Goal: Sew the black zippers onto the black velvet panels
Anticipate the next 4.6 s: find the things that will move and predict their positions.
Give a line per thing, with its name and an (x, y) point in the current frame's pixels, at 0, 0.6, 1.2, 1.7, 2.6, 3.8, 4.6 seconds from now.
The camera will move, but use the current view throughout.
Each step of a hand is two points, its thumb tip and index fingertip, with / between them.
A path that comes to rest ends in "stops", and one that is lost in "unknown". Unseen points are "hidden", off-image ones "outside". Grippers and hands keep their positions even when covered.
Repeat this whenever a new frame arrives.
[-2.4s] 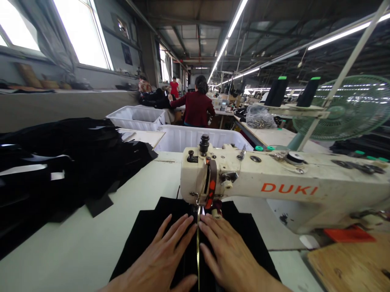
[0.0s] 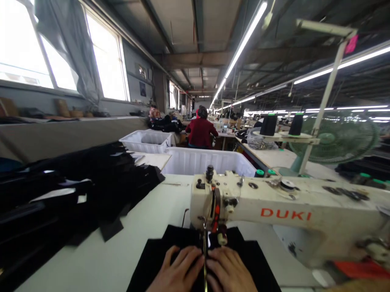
black velvet panel pair with zipper: hidden (205, 287) (205, 280) (203, 274) (204, 272) outside outside

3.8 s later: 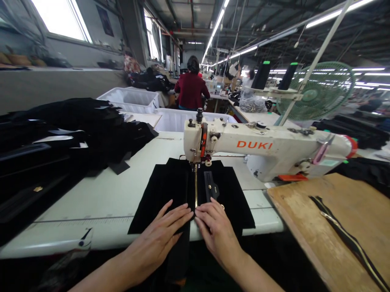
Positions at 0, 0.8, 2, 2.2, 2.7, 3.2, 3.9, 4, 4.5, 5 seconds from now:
black velvet panel pair with zipper: (194, 197) (194, 197) (190, 174) (188, 170) (186, 168) (184, 167) (183, 166) stops
left hand: (175, 231)/(197, 214) (170, 233)/(199, 218) (180, 191)/(199, 181) (181, 185)/(197, 177) (185, 185)/(196, 174) (183, 182)/(195, 177) (184, 181)/(195, 176) (185, 178)/(194, 175) (182, 182)/(196, 177) (180, 181)/(196, 173)
right hand: (198, 220)/(191, 214) (198, 216)/(189, 213) (196, 185)/(191, 184) (196, 182)/(191, 180) (199, 177)/(195, 170) (200, 170)/(195, 167) (196, 176)/(194, 175) (196, 175)/(194, 175) (196, 177)/(195, 175) (197, 175)/(194, 172)

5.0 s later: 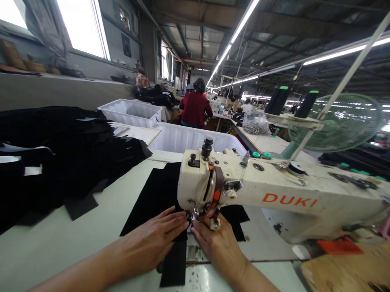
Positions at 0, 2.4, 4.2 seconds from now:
left hand: (169, 239)/(194, 225) outside unknown
right hand: (196, 227)/(192, 222) (211, 219)/(210, 215) outside

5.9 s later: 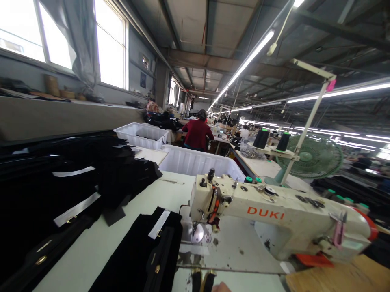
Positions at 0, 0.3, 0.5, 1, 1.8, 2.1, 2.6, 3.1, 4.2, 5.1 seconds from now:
black velvet panel with white label: (143, 255) (143, 255) (143, 255) (142, 246) (154, 280) (150, 282) (151, 280) (153, 275) (155, 267) (157, 270)
black zipper with gold teeth: hidden hidden (199, 272) (197, 262) (200, 283) (200, 280) (199, 277) (198, 273) (199, 266) (199, 270)

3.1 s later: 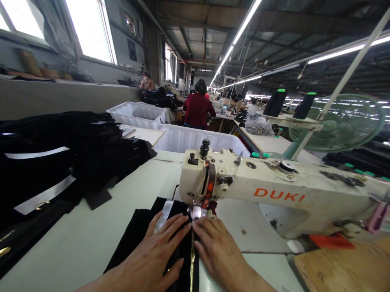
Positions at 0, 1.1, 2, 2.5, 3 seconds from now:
black velvet panel with white label: (154, 247) (155, 241) (157, 243) (157, 243) (143, 249)
black zipper with gold teeth: (193, 255) (194, 249) (195, 252) (193, 250) (193, 284)
left hand: (177, 256)/(194, 226) (176, 261)/(196, 224) (179, 253)/(194, 220) (178, 247)/(194, 217) outside
right hand: (196, 240)/(190, 223) (193, 238)/(190, 223) (195, 232)/(191, 216) (201, 231)/(190, 216) outside

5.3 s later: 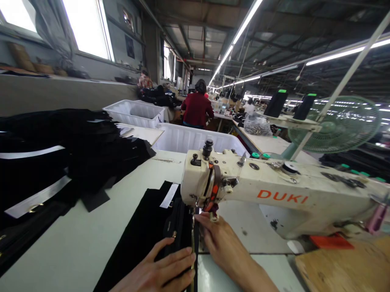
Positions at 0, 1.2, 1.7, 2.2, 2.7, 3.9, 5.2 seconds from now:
black velvet panel with white label: (152, 243) (153, 248) (152, 238) (158, 215) (160, 206) (166, 205) (238, 247)
black zipper with gold teeth: (194, 247) (193, 263) (191, 256) (192, 235) (192, 227) (197, 223) (198, 254)
black velvet panel: hidden hidden hidden hidden hidden outside (76, 161)
right hand: (208, 232)/(195, 219) (197, 202)/(200, 199) (204, 238)/(192, 226) (204, 240)/(191, 229) (204, 241)/(193, 224) (207, 233)/(197, 220) (204, 264)/(200, 249)

